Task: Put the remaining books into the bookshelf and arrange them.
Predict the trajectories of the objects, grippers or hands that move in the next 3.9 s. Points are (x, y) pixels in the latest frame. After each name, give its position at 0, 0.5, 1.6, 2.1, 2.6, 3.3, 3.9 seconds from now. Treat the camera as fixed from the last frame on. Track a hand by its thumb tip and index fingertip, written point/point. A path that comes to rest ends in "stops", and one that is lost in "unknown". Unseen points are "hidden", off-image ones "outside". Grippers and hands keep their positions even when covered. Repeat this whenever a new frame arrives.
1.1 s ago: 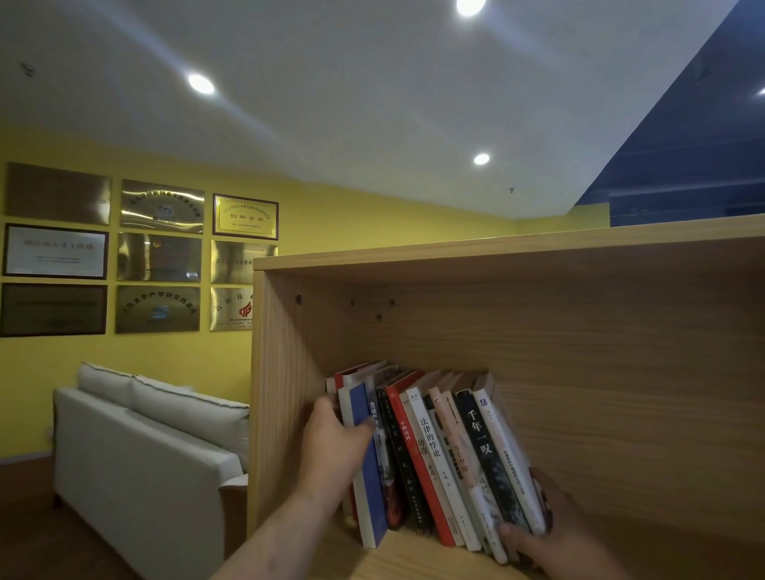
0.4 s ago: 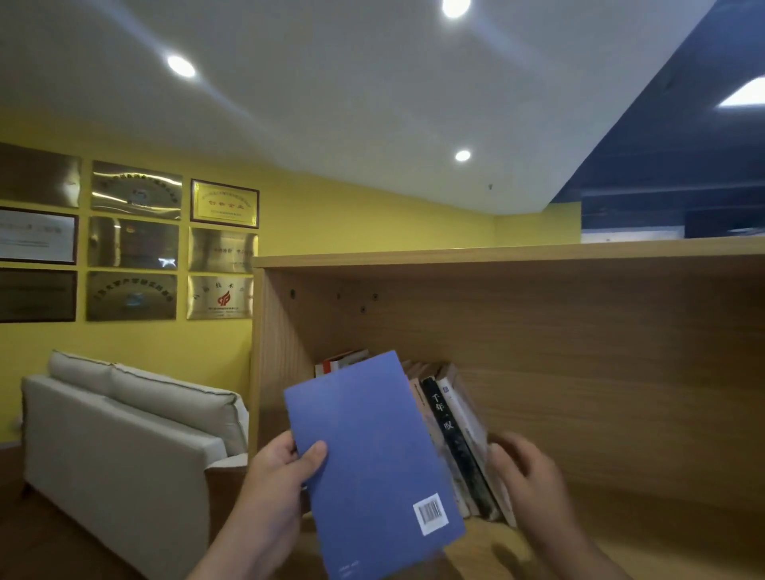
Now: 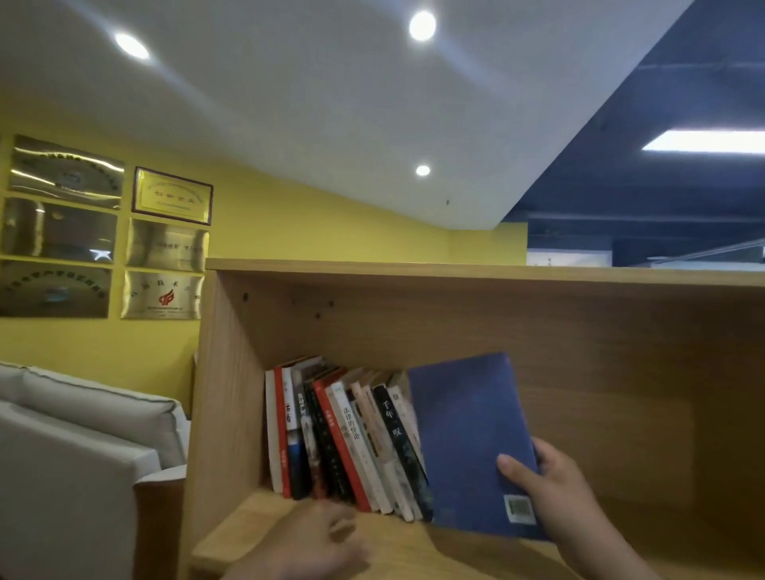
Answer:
blue paperback book: (475, 445) (437, 443) (430, 432) (429, 430) (427, 433) (426, 404) (426, 404)
orange book with black band: (273, 431) (273, 431) (283, 416) (279, 434) (277, 463) (451, 500) (449, 456)
left hand: (382, 538)/(376, 526) (376, 553)/(360, 525) (298, 428)/(293, 431) (285, 432)/(289, 426) (249, 465)/(255, 451) (396, 491)/(391, 474) (429, 400)/(418, 406)
right hand: (495, 461)/(494, 448) (431, 473)/(436, 461) (422, 453)/(436, 443) (425, 450)/(438, 437) (425, 462)/(440, 451) (509, 455)/(501, 454) (467, 519)/(459, 450)

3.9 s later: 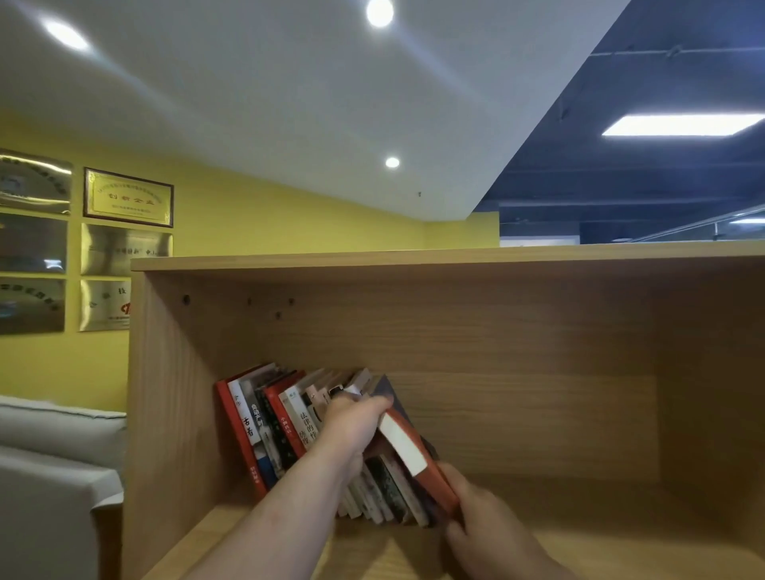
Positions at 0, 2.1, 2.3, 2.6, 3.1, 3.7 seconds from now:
blue paperback book: (390, 398) (357, 430) (356, 432) (358, 434) (359, 437) (360, 441)
orange book with black band: (412, 454) hidden (369, 430) (373, 430) (373, 431) (374, 438)
row of assorted books: (305, 428) (289, 424) (288, 429) (291, 433) (291, 441) (291, 440)
left hand: (392, 396)/(382, 403) (322, 533)/(305, 414) (326, 521)/(306, 428) (327, 515)/(306, 426) (296, 509)/(300, 465) (299, 509)/(300, 476)

